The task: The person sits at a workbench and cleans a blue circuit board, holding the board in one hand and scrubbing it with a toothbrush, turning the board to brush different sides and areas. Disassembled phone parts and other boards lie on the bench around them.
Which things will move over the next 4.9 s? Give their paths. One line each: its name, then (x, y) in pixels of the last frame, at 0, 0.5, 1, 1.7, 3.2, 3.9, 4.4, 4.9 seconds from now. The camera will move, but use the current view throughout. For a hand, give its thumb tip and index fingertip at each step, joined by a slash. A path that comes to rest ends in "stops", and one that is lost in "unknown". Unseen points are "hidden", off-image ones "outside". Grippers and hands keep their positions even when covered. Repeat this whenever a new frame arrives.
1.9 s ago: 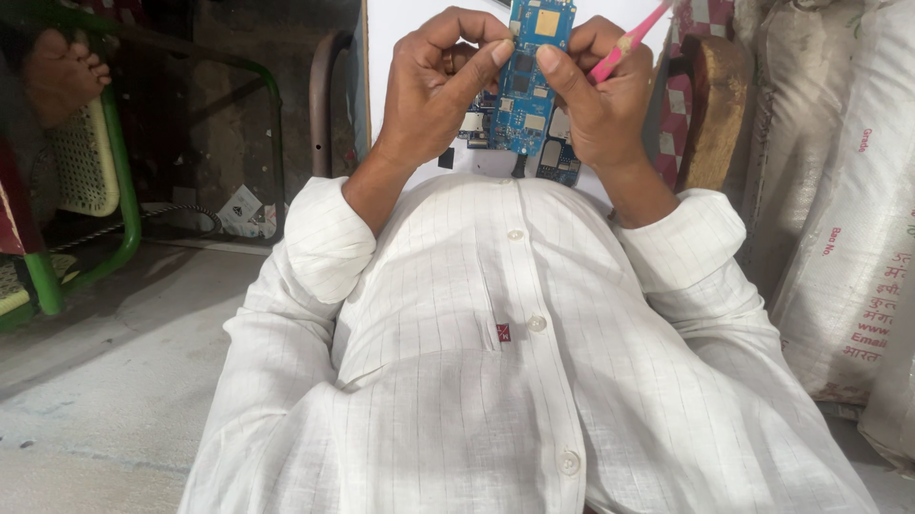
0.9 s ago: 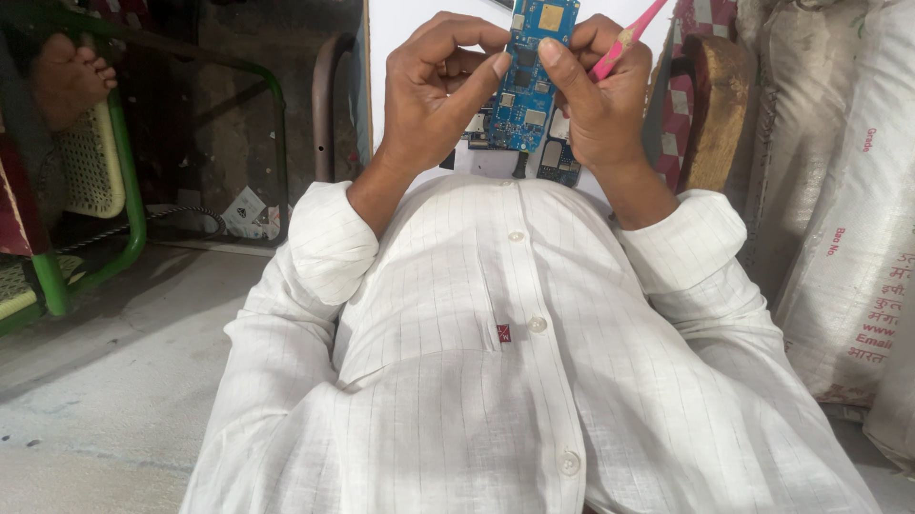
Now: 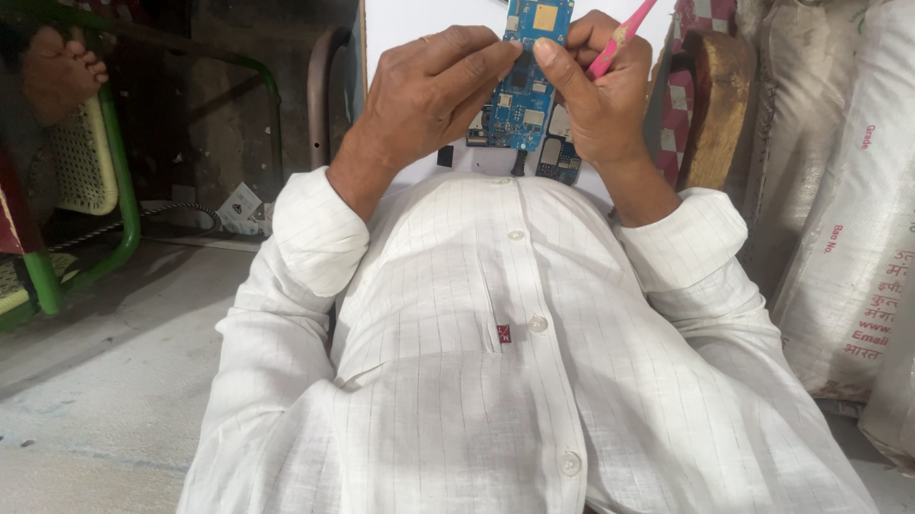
blue circuit board: (528, 69) (526, 71) (533, 70) (526, 67) (557, 39) (536, 66) (528, 71) (525, 81)
pink toothbrush: (623, 34) (620, 34) (624, 31) (618, 34) outside (643, 4) (631, 12) (619, 22)
left hand: (506, 74)/(515, 50) (502, 87)/(515, 61) (497, 82)/(504, 57) (501, 68)/(499, 49) outside (474, 44)/(480, 24) (488, 64)/(488, 38) (487, 59)/(495, 38)
right hand: (544, 47)/(552, 61) (546, 48)/(559, 68) (552, 45)/(563, 66) (540, 46)/(551, 64) (573, 11)/(585, 29) (551, 34)/(558, 50) (545, 41)/(549, 52) (539, 52)/(540, 61)

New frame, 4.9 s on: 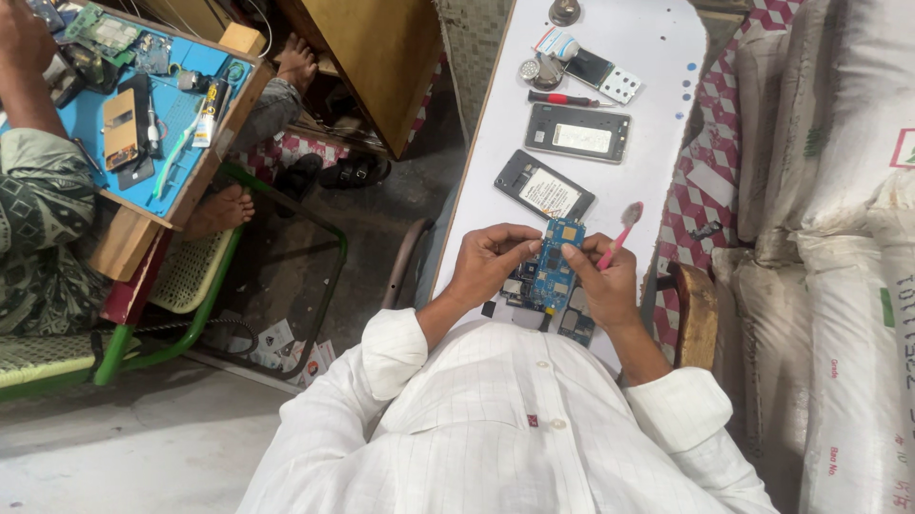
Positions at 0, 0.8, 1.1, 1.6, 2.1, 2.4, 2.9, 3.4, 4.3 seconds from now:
blue circuit board: (558, 264) (562, 262) (568, 259) (575, 255) (573, 258) (570, 257) (565, 260) stops
pink toothbrush: (619, 240) (626, 239) (637, 240) (642, 245) (638, 247) (632, 251) (627, 253) (613, 263) (620, 265)
left hand: (534, 247)/(540, 236) (521, 222)/(523, 211) (516, 204)/(520, 194) (532, 223)/(534, 213) (542, 230)/(541, 223) (553, 236)/(549, 229) (547, 237)/(545, 233) (545, 245)/(540, 245) (543, 246)/(526, 245)
right hand: (568, 249)/(568, 255) (570, 247)/(575, 257) (580, 244)/(588, 258) (588, 244)/(594, 256) (588, 244)/(594, 258) (582, 248)/(586, 258) (577, 250)/(580, 260) (569, 255)/(577, 262) (572, 257)/(580, 269)

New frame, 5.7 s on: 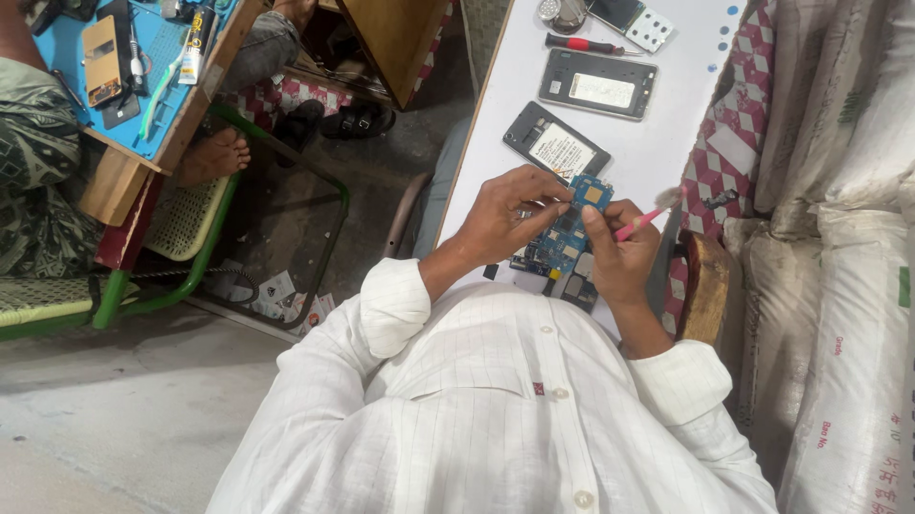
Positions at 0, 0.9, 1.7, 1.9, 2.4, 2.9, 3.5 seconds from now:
pink toothbrush: (646, 217) (640, 217) (618, 234) (643, 205) (636, 189) (616, 192) (624, 188)
left hand: (559, 208)/(570, 195) (560, 209)/(560, 200) (566, 207)/(560, 199) (565, 206)/(564, 196) (559, 219)/(561, 209) (542, 234)/(552, 227) (555, 231)/(548, 218)
right hand: (589, 211)/(594, 225) (584, 213)/(588, 222) (579, 217)/(591, 232) (587, 205)/(591, 218) (580, 213)/(584, 216) (572, 222)/(572, 227) (577, 217)/(581, 223)

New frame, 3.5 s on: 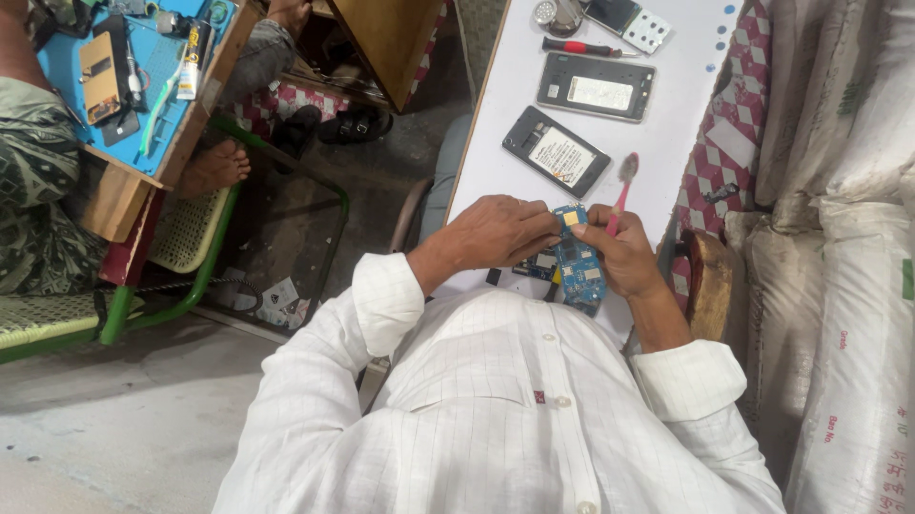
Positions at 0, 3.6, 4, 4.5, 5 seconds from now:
blue circuit board: (578, 254) (581, 202) (579, 199) (567, 207) (565, 211)
pink toothbrush: (622, 197) (655, 180) (651, 173) (627, 194) (625, 193)
left hand: (554, 243)/(547, 230) (346, 183)/(311, 170) (548, 191)/(554, 170) (552, 195)/(555, 183) (550, 199)/(552, 189)
right hand: (577, 227)/(580, 233) (599, 186)/(594, 196) (598, 181)/(589, 189) (578, 194)/(576, 199) (578, 195)/(574, 201)

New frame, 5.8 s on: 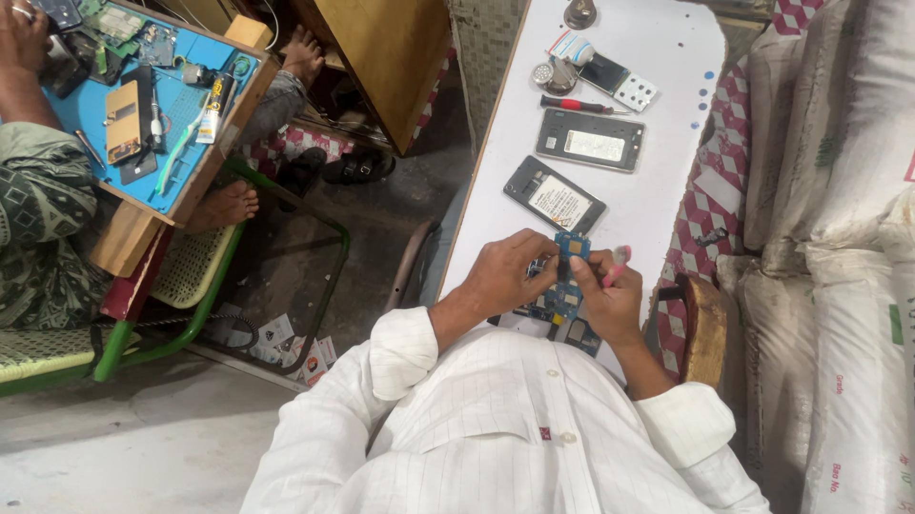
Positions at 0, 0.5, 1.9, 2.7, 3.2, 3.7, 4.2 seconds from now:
pink toothbrush: (613, 268) (621, 258) (604, 266) (612, 259) (614, 259) (628, 259) (633, 275)
left hand: (557, 265)/(554, 251) (554, 267)/(555, 254) (557, 252)/(556, 241) (555, 252)/(556, 238) (550, 248)/(555, 237) (550, 248)/(554, 243) (559, 260)/(562, 243)

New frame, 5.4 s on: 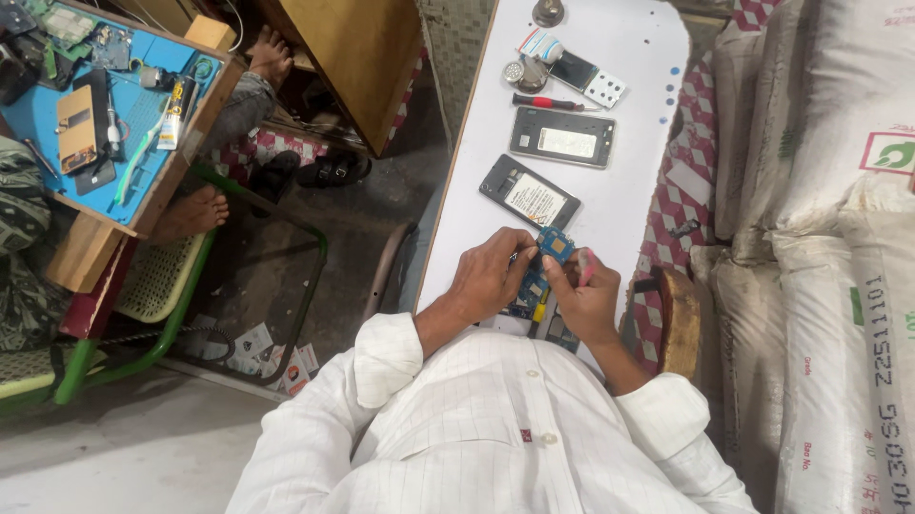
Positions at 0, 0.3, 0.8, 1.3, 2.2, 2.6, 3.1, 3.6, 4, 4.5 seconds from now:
blue circuit board: (542, 271) (545, 268) (547, 269) (548, 264) (554, 256) (569, 255) stops
pink toothbrush: (586, 270) (587, 269) (590, 265) (574, 266) (603, 257) (642, 243) (643, 243) (649, 242) (655, 250) (654, 250)
left hand: (532, 251)/(527, 242) (535, 252)/(531, 244) (535, 252)/(529, 245) (536, 253)/(532, 242) (525, 247)/(519, 242) (493, 201)/(496, 189) (497, 214)/(497, 204) (516, 224)/(511, 214) (525, 235)/(524, 221) (512, 228)/(519, 216)
right hand: (548, 261)/(554, 268) (548, 261)/(553, 267) (550, 260)/(556, 266) (548, 259)/(558, 264) (562, 250)/(573, 257) (578, 246)/(588, 258) (578, 249)/(588, 255) (582, 250)/(588, 252) stops

